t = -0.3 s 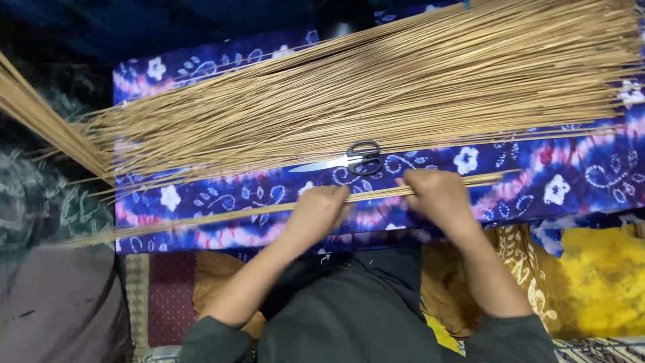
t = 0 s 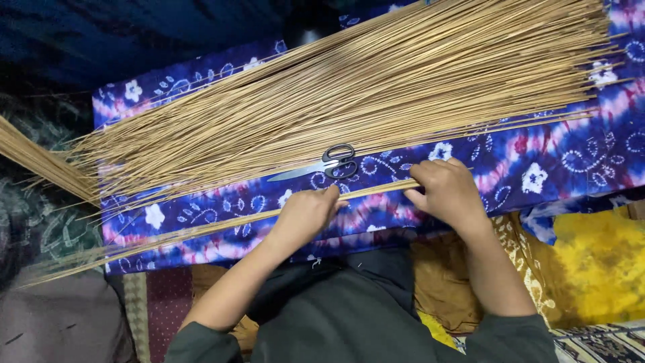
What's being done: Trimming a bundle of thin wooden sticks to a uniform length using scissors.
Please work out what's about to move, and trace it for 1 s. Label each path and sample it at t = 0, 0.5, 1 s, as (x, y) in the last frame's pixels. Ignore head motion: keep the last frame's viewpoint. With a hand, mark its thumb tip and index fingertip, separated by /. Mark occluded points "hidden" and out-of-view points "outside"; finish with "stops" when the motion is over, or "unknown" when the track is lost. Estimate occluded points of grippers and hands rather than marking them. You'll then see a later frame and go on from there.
small bundle of thin wooden sticks: (252, 218) (278, 216) (275, 213)
left hand: (339, 204)/(329, 202) (404, 204)/(389, 201) (428, 205)/(410, 206)
right hand: (406, 190)/(419, 180) (479, 171)/(445, 154) (466, 179)/(452, 191)

